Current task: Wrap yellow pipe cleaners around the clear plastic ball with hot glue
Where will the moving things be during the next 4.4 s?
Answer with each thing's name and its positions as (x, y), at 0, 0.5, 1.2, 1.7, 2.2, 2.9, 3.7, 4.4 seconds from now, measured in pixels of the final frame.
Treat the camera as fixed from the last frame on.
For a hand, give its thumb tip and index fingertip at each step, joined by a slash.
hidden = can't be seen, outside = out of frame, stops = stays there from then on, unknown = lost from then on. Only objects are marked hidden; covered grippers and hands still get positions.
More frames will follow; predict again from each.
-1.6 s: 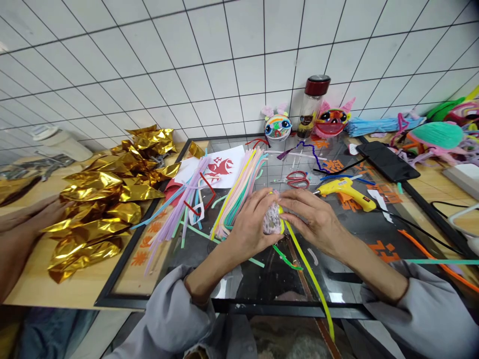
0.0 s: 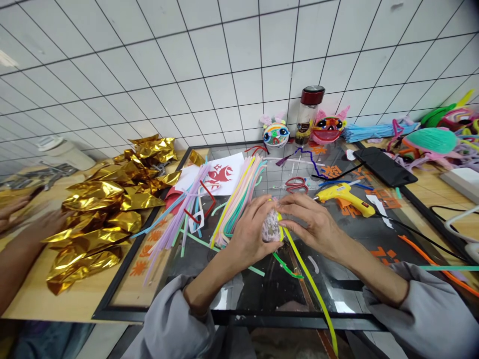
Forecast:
right hand: (282, 223)/(274, 213) (285, 218)/(275, 208) (295, 206)/(303, 215) (300, 202)/(298, 206) (295, 208)/(291, 210) (294, 214)/(278, 209) stops

